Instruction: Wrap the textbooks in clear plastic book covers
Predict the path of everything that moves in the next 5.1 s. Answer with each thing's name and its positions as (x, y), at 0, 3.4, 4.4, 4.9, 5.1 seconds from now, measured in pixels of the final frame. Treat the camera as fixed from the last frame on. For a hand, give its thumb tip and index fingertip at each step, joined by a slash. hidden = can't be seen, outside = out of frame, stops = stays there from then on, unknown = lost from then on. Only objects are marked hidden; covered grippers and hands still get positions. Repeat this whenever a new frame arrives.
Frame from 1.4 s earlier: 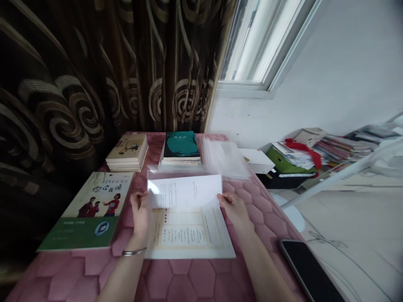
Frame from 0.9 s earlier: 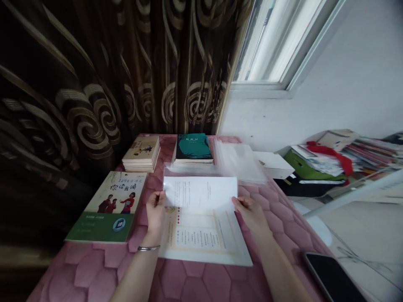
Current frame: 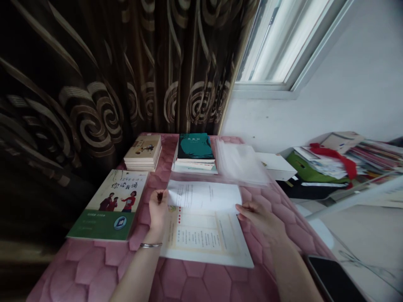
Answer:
open textbook: (205, 221) (199, 214) stops
clear plastic book cover: (204, 183) (203, 178) (198, 173) stops
left hand: (166, 191)/(165, 194) (166, 198)/(168, 192) (168, 196)/(167, 184) unknown
right hand: (235, 205)/(239, 211) (160, 200)/(159, 200) (239, 202)/(238, 202) (234, 195)/(233, 202) (234, 194)/(234, 203)

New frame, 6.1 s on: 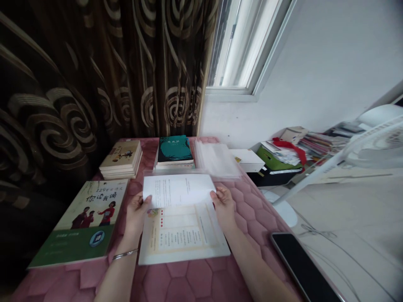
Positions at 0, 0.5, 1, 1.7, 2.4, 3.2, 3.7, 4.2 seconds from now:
clear plastic book cover: (178, 174) (178, 172) (180, 171) (179, 179) (180, 184) (178, 173) stops
left hand: (152, 196)/(149, 193) (152, 197)/(150, 194) (153, 199)/(148, 195) (151, 199)/(148, 202) (152, 197)/(145, 197) (150, 196)/(148, 192) (150, 194)/(148, 201) (150, 194)/(147, 194)
right hand: (211, 192)/(216, 191) (213, 189)/(212, 196) (210, 191)/(210, 198) (211, 195)/(214, 198) (209, 194)/(212, 202) (211, 193)/(213, 200) (211, 193)/(213, 198) (211, 193)/(211, 195)

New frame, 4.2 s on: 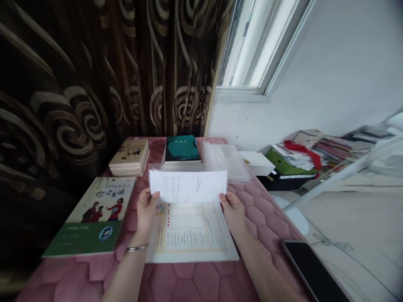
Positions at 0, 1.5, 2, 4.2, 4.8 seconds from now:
open textbook: (190, 216) (189, 215) (190, 215) (193, 248) (194, 244)
clear plastic book cover: (188, 170) (187, 170) (187, 170) (186, 184) (186, 181)
right hand: (220, 194)/(219, 197) (216, 200)/(217, 194) (218, 196)/(220, 200) (218, 211)/(221, 216) (217, 210)/(214, 201)

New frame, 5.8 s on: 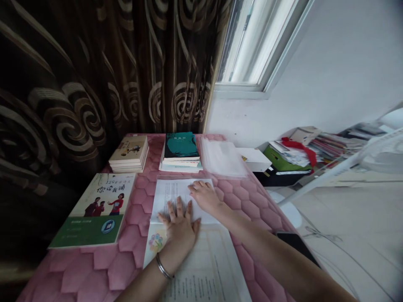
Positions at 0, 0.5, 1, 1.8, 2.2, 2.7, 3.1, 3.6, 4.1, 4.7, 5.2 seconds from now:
right hand: (192, 194)/(190, 189) (192, 181)/(190, 178) (192, 183)/(191, 180) (188, 180)/(191, 182) (186, 177)/(184, 177) (184, 183)/(182, 177) (183, 180)/(181, 178) (179, 179)/(179, 178) (177, 180)/(176, 178) (177, 179)/(173, 178) (177, 178)/(171, 177)

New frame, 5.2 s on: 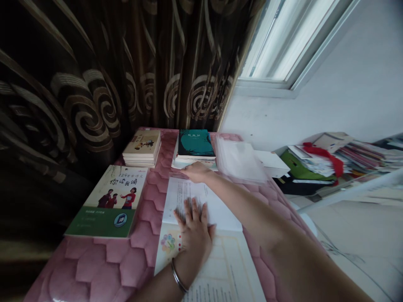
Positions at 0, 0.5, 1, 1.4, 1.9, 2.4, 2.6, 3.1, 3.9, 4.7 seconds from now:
right hand: (190, 176)/(184, 174) (189, 175)/(185, 174) (186, 176)/(187, 177) (196, 175)/(196, 175) (214, 178)/(211, 178) (214, 175)/(214, 175) (220, 175)/(218, 175) (227, 181)/(222, 183) (199, 185)/(196, 177) (213, 186)/(215, 178)

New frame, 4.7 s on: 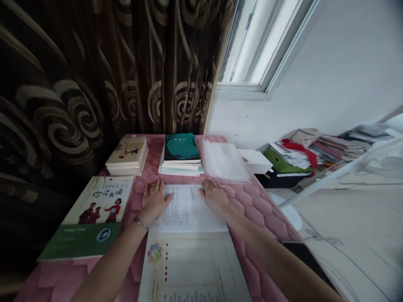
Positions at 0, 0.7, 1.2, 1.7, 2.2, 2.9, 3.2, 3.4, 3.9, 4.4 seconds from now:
left hand: (171, 193)/(162, 181) (168, 192)/(163, 181) (164, 193)/(160, 187) (165, 192)/(161, 184) (160, 182)/(161, 183) (159, 179)/(160, 178) (161, 178)/(164, 178) (160, 178)/(162, 178) (176, 179)/(177, 180) (189, 178)/(193, 177)
right hand: (200, 189)/(202, 181) (204, 189)/(206, 180) (180, 186)/(177, 183) (168, 180)/(167, 180) (165, 178)/(166, 179) (166, 185)/(164, 178) (171, 187)/(170, 182) (183, 186)/(185, 183) (197, 185)/(202, 182) (209, 181)/(214, 183)

